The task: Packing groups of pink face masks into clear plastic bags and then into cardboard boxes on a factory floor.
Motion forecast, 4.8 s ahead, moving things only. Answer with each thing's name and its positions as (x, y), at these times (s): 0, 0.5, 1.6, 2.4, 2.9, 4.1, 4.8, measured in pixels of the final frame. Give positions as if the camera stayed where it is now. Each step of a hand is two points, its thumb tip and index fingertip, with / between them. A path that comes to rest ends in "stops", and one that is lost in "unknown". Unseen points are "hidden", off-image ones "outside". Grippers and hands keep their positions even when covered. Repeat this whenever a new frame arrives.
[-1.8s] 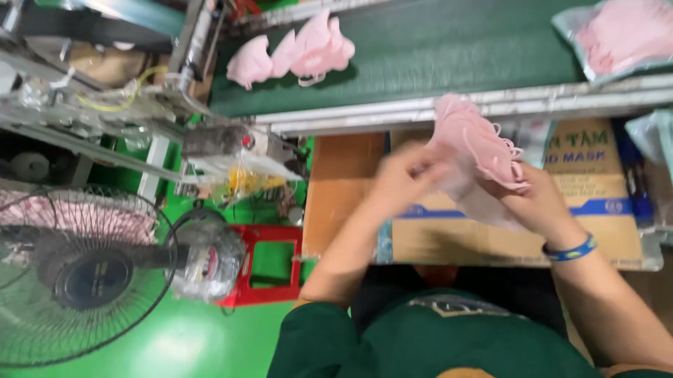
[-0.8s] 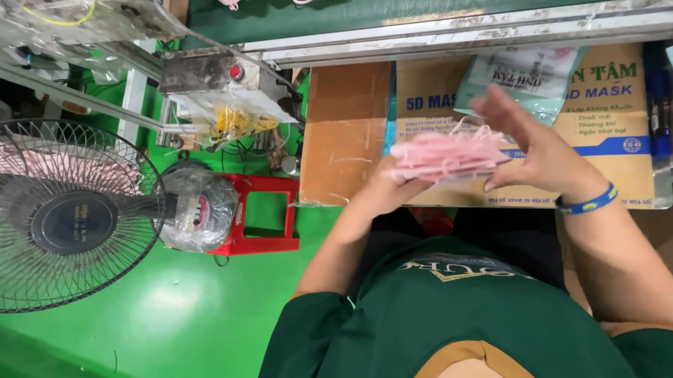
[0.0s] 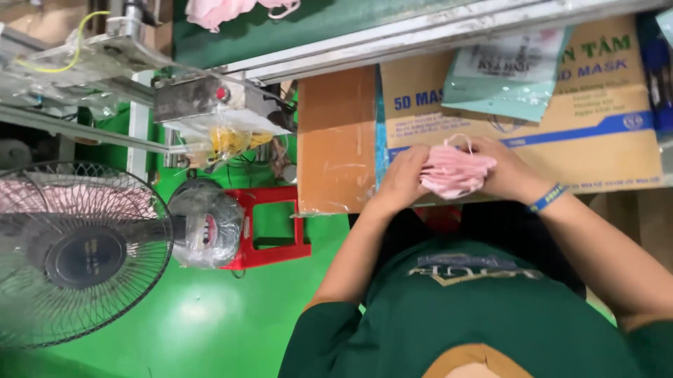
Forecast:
stack of pink face masks: (455, 171) (407, 192) (452, 177) (394, 140) (390, 147) hidden (497, 218)
clear teal plastic mask bag: (503, 73) (503, 73) (468, 82) (501, 86) (484, 102) (453, 198) (497, 209)
left hand: (440, 180)/(435, 154) (391, 182)/(393, 169) (443, 179)/(450, 127) (390, 138)/(398, 124) (392, 144)/(391, 130) (415, 193)/(424, 183) (431, 201)/(428, 194)
right hand: (456, 182)/(456, 158) (494, 122)/(488, 106) (456, 119)/(457, 114) (435, 117)/(436, 112) (418, 135)/(421, 106) (460, 213)/(458, 193) (510, 184)/(497, 172)

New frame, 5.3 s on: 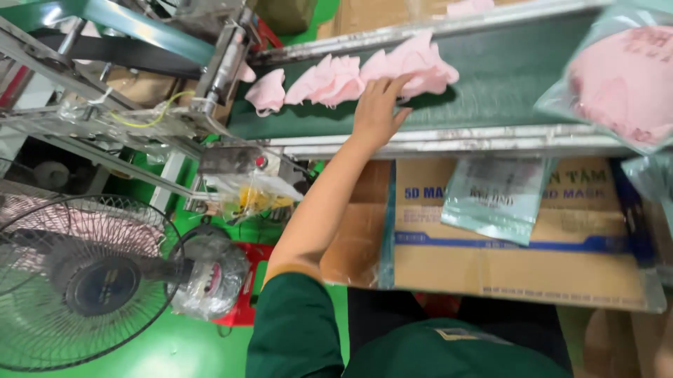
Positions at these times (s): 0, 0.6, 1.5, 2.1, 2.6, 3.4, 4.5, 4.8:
stack of pink face masks: (629, 86) (656, 63) hidden hidden hidden hidden hidden hidden
clear teal plastic mask bag: (620, 82) (651, 59) hidden hidden hidden hidden hidden hidden
stack of pink face masks: (415, 67) (502, 100) (429, 250) (420, 246) (425, 265) (432, 269) (433, 224) (440, 226)
left hand: (412, 106)/(411, 77) (491, 151)/(485, 129) (413, 242)/(419, 225) (425, 268)/(419, 227) (425, 268)/(419, 228) (419, 259)/(429, 225) (436, 226)/(436, 208) (446, 242)/(449, 221)
right hand: (581, 191)/(587, 167) (449, 196)/(484, 136) (465, 258)/(459, 247) (449, 253)/(472, 182) (433, 268)/(429, 242) (487, 226)/(492, 221) (446, 237)/(443, 202) (445, 246)/(447, 211)

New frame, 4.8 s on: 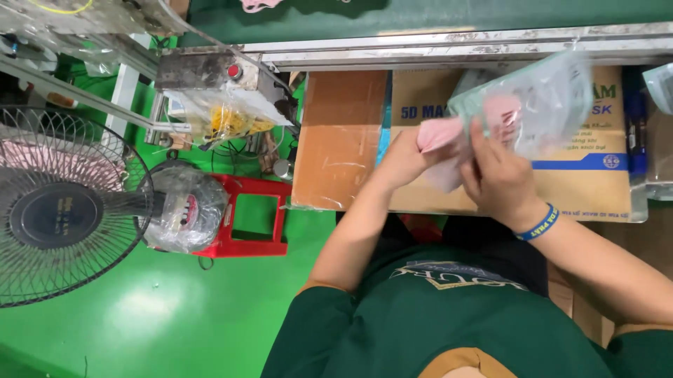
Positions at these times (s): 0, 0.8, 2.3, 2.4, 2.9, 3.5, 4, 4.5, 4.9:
stack of pink face masks: (465, 134) hidden (510, 169) (557, 124) outside stops
clear teal plastic mask bag: (526, 105) (487, 189) (513, 156) (557, 107) outside stops
stack of pink face masks: outside outside outside outside outside (482, 91) (433, 159) (431, 173) (442, 184)
left hand: (463, 157)/(466, 135) (476, 199)/(488, 181) (480, 147)/(471, 140) (486, 103)/(487, 80) outside (433, 76)/(395, 10) (440, 183)/(414, 118) (427, 191)/(420, 147) (428, 187)/(427, 153)
right hand: (464, 160)/(472, 118) (505, 191)/(497, 164) (526, 142)/(525, 125) (602, 59)/(609, 54) (551, 44)/(574, 9) (497, 119)/(499, 107) (437, 188)/(443, 148) (448, 198)/(443, 157) (457, 190)/(452, 174)

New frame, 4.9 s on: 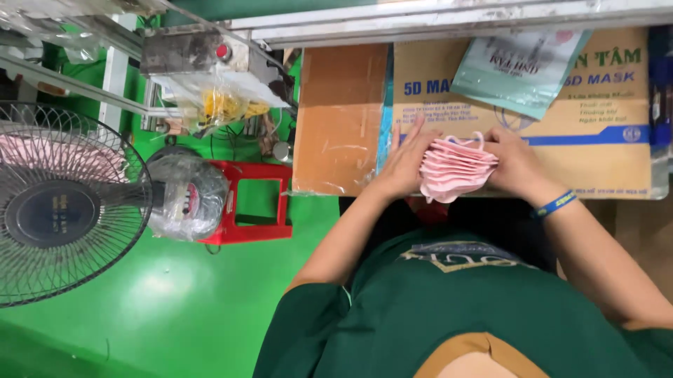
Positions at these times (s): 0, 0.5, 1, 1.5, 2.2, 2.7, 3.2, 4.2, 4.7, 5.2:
stack of pink face masks: (455, 168) (495, 135) (460, 169) (482, 187) (483, 122) (491, 157) (504, 211) outside outside hidden
clear teal plastic mask bag: (513, 71) (513, 71) (491, 61) (501, 96) (531, 119) (471, 205) (504, 197) outside outside hidden
stack of pink face masks: outside outside outside outside outside hidden hidden outside (555, 39) (475, 150)
left hand: (440, 171)/(439, 134) (452, 178)/(447, 107) (428, 155)/(440, 114) (440, 181)/(459, 154) (450, 144)/(464, 128) (494, 222)/(502, 195) (473, 184)/(467, 141) outside (518, 122)/(522, 71) (445, 147)/(455, 134)
right hand: (470, 173)/(466, 156) (479, 169)/(466, 154) (467, 118)/(471, 116) (474, 109)/(467, 101) (454, 170)/(452, 131) (480, 213)/(465, 173) (500, 173)/(495, 167) (627, 91)/(625, 81) (516, 102)/(523, 69) (485, 149)/(488, 125)

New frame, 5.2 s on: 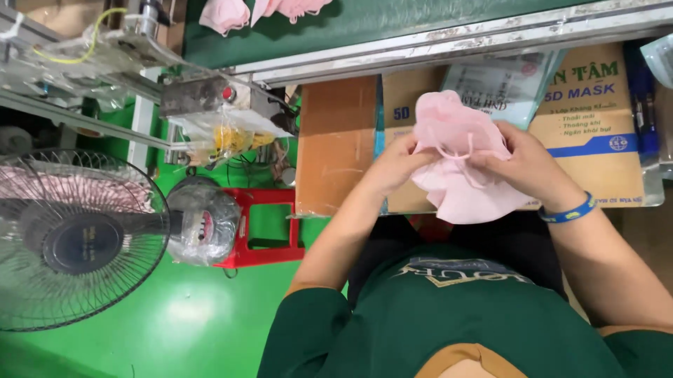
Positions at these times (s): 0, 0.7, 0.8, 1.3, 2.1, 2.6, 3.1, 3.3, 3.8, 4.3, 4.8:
stack of pink face masks: (463, 158) (445, 162) (441, 153) (436, 174) (406, 216) (478, 194) (436, 149) (459, 128) (469, 110) (486, 222) (491, 220)
clear teal plastic mask bag: (494, 89) (494, 89) (494, 89) (494, 89) (494, 89) (471, 100) (460, 120) (493, 97) (467, 107) (487, 211) (490, 208)
stack of pink face masks: (289, 7) (289, 7) (289, 7) (289, 7) (289, 7) (289, 7) (289, 7) (289, 7) (289, 7) (289, 7) outside
left hand: (439, 158)/(448, 145) (418, 156)/(436, 153) (440, 177)/(434, 150) (431, 185)/(426, 144) (417, 184)/(424, 158) (472, 191)/(481, 165) (427, 145)/(429, 130) (442, 148)/(442, 135) (447, 147)/(453, 138) (460, 215)/(460, 202) (450, 196)/(451, 186)
right hand: (476, 157)/(477, 135) (457, 158)/(469, 156) (457, 157)/(475, 130) (447, 176)/(439, 149) (466, 157)/(460, 133) (492, 118)/(491, 104) (475, 128)/(469, 111) (459, 144)/(458, 109) (449, 163)/(445, 129) (473, 210)/(463, 190) (525, 195)/(494, 179)

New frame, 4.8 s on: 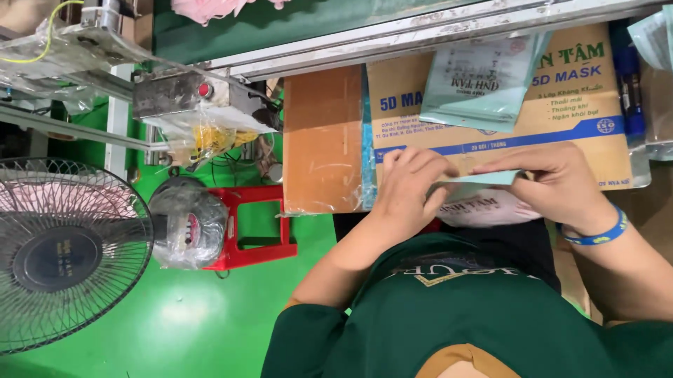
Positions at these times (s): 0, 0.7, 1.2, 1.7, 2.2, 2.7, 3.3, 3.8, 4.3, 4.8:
stack of pink face masks: (487, 208) outside outside hidden hidden hidden hidden hidden hidden hidden
clear teal plastic mask bag: (486, 197) outside stops
stack of pink face masks: outside outside outside (465, 112) (418, 149) (440, 174) (428, 195) (450, 184) (399, 156) (430, 123)
clear teal plastic mask bag: (478, 84) (478, 84) (478, 84) (478, 84) (478, 84) (478, 84) (465, 91) (459, 91) (455, 116) (420, 122)
left hand: (445, 187)/(446, 177) outside (488, 6)/outside (460, 136)/(456, 81) (425, 173)/(416, 138) (427, 184)/(419, 148) (417, 184)/(423, 139) (447, 182)/(451, 132) (408, 144)/(407, 129) (427, 149)/(439, 142)
right hand: (521, 182)/(490, 168) (615, 92)/(612, 91) (458, 80)/outside (475, 121)/(472, 103) (446, 188)/(465, 102) (443, 169)/(443, 147) (459, 134)/(464, 130) (454, 107)/(448, 98) (425, 139)/(421, 116) (434, 151)/(427, 118)

